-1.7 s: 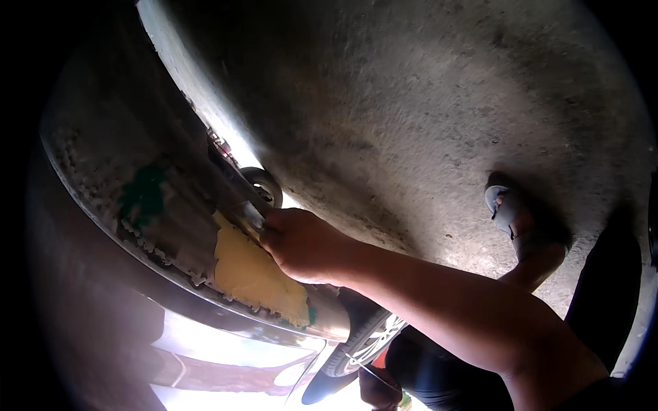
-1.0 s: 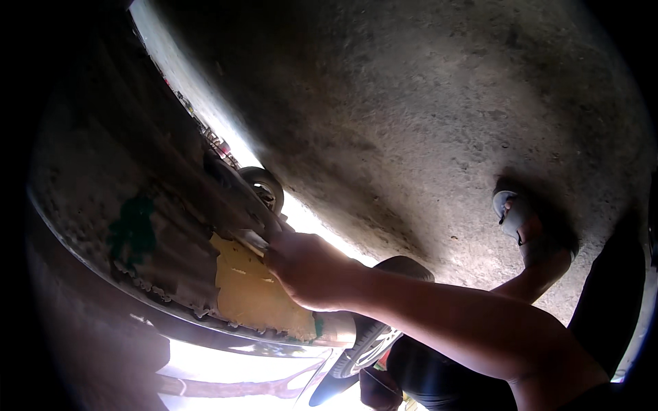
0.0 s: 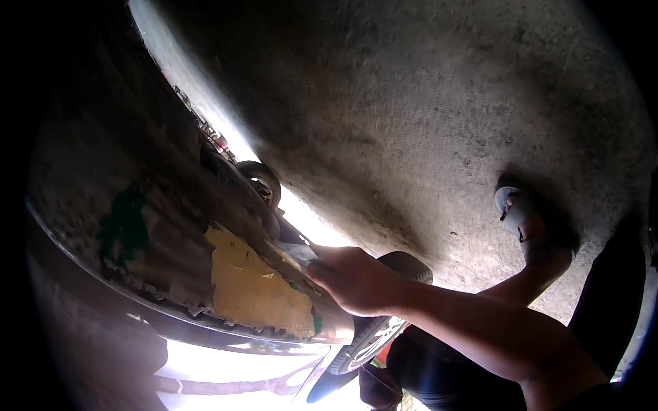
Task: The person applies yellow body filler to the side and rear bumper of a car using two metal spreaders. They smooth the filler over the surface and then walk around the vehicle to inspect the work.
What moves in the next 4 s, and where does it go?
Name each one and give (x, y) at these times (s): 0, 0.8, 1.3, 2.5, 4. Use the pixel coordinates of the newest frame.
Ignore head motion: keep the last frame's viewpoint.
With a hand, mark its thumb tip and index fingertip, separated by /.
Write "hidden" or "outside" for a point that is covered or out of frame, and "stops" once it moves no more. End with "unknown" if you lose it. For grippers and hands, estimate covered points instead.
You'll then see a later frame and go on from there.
metal spreader: (296, 255) (301, 285) (315, 277) (388, 314) (224, 187)
metal spreader: (374, 372) (377, 376) (383, 377) (360, 358) (390, 370)
left hand: (366, 370)/(387, 372) (370, 373)/(384, 365) (384, 374)/(386, 363) (355, 381)/(353, 371) (376, 384)/(380, 374)
right hand: (309, 274)/(305, 271) (312, 298)/(300, 279) (326, 296)/(325, 295) (416, 334)/(375, 325) (243, 218)/(242, 213)

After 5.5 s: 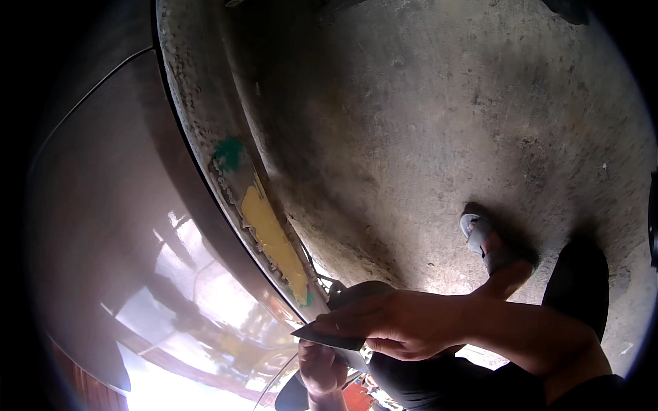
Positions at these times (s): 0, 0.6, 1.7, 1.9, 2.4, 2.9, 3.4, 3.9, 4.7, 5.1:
metal spreader: (329, 334) (283, 176) (303, 215) (288, 215) (259, 242) (324, 239) (298, 241) (287, 282) (283, 235) (303, 222)
metal spreader: (347, 357) (349, 367) (366, 381) (362, 379) (365, 377) (361, 381) (363, 383) (361, 382) stops
left hand: (328, 346)/(320, 327) (340, 378)/(332, 359) (356, 385)/(357, 374) (355, 386)/(353, 374) (361, 378)/(364, 359) (355, 385)/(355, 375) (354, 387)/(355, 378) (356, 383)/(362, 369) (349, 379)/(352, 376) (344, 380)/(351, 377)
right hand: (367, 348)/(318, 329) (291, 197)/(287, 200) (307, 231)/(310, 237) (294, 230)/(295, 235) (268, 269)/(270, 244) (329, 247)/(331, 256) (300, 251)/(302, 258) (302, 290)/(299, 272) (292, 251)/(288, 242) (307, 231)/(310, 241)

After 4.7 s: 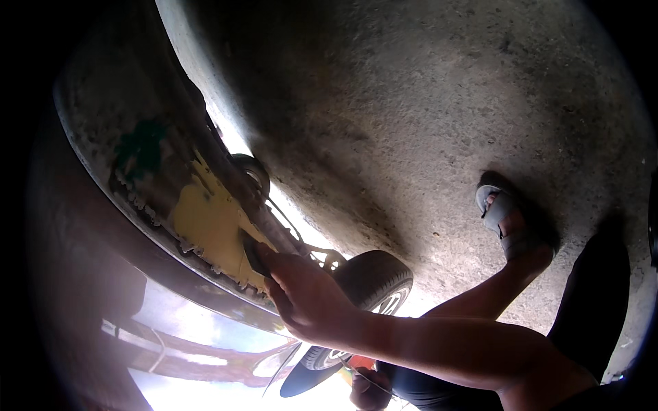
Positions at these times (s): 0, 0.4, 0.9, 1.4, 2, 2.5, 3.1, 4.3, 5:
metal spreader: (255, 254) (281, 221) (237, 211) (219, 290) (365, 400) (452, 333) (407, 401) (319, 284) (282, 268)
metal spreader: (370, 379) (369, 379) (371, 378) (375, 380) (381, 383) (344, 370) (399, 368) (364, 330) (368, 316)
left hand: (361, 377)/(363, 375) (355, 376)/(362, 375) (361, 379)/(365, 376) (370, 378)/(377, 359) (367, 371)/(356, 361) (349, 386)/(333, 381) (409, 375)/(404, 372) (373, 346)/(349, 337) (373, 332)/(356, 323)
right hand: (270, 276)/(264, 261) (288, 233)/(293, 244) (246, 238)/(255, 244) (241, 325)/(224, 283) (400, 401)/outside (450, 339)/(446, 288) (416, 400)/(398, 391) (360, 298)/(329, 301) (302, 280)/(284, 289)

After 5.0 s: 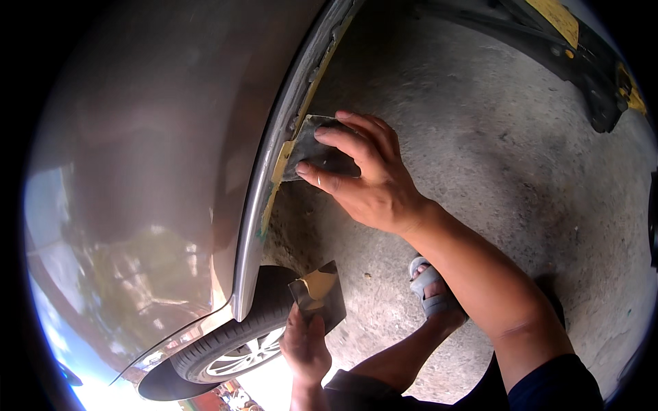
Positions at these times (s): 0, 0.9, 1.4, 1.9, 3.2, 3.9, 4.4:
metal spreader: (319, 150) (348, 109) (353, 58) (375, 37) (311, 148) (338, 300) (323, 136)
metal spreader: (319, 296) (329, 286) (335, 279) (339, 275) (253, 330) (256, 321) hidden
left hand: (315, 320)/(302, 299) (323, 308)/(310, 285) (328, 304)/(314, 280) (332, 300)/(318, 275) (257, 354)/(219, 337) (257, 344)/(226, 315) unknown
right hand: (317, 183)/(300, 173) (354, 141)/(329, 124) (363, 101)/(337, 79) (378, 72)/(354, 51) (311, 191)/(299, 154) (357, 337)/(338, 322) (322, 185)/(321, 161)

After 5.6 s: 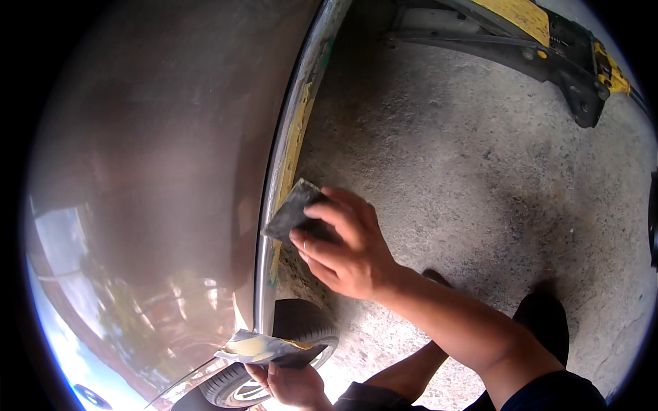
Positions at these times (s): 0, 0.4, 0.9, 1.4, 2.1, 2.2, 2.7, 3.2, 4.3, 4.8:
metal spreader: (298, 216) (311, 184) (322, 179) (289, 271) (296, 214) (293, 238) (319, 350) (313, 312) (301, 275) (277, 279)
metal spreader: (269, 349) (269, 356) (264, 357) (261, 355) (254, 359) (254, 361) (251, 345) (258, 339) (237, 357) (228, 378)
left hand: (269, 370)/(238, 349) (271, 374)/(238, 352) (267, 377)/(235, 353) (264, 375)/(231, 350) (260, 376)/(227, 349) (259, 379)/(228, 352) (268, 370)/(240, 340) (277, 363)/(239, 349) (276, 403)/(223, 372) outside/(219, 388)
right hand: (310, 243)/(305, 226) (309, 223)/(308, 201) (317, 218)/(320, 191) (297, 295)/(290, 281) (298, 248)/(299, 218) (296, 268)/(295, 241) (348, 360)/(323, 340) (342, 348)/(325, 329) (297, 242)/(277, 250) (271, 286)/(265, 267)

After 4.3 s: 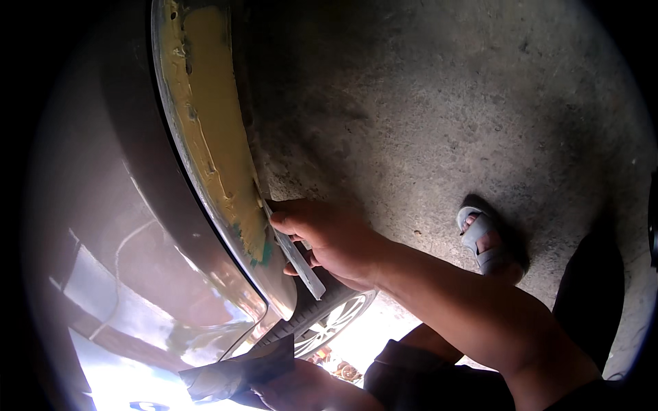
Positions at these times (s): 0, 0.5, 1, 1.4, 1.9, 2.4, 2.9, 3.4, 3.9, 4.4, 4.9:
metal spreader: (295, 255) (256, 279) (255, 253) (254, 312) (297, 225) (278, 262) (288, 268) (294, 228) (266, 257) (312, 334) (320, 287)
metal spreader: (239, 373) (234, 395) (237, 389) (237, 393) (253, 365) (246, 376) (242, 371) (238, 371) (240, 374) (250, 334) (247, 331)
left hand: outside/(227, 392) outside/(228, 406) (250, 405)/(224, 395) (254, 391)/(225, 390) (256, 388)/(230, 369) (251, 392)/(228, 378) (253, 386)/(227, 374) (248, 383)/(222, 370) (254, 394)/(219, 374) (277, 363)/(243, 336) (265, 370)/(219, 350)
right hand: (275, 215)/(261, 228) (243, 298)/(242, 262) (248, 281)/(254, 265) (263, 350)/(252, 295) (321, 274)/(297, 242) (295, 290)/(271, 273) (303, 289)/(285, 266) (283, 214)/(268, 195) (278, 289)/(271, 246) (361, 354)/(319, 334) (354, 323)/(330, 299)

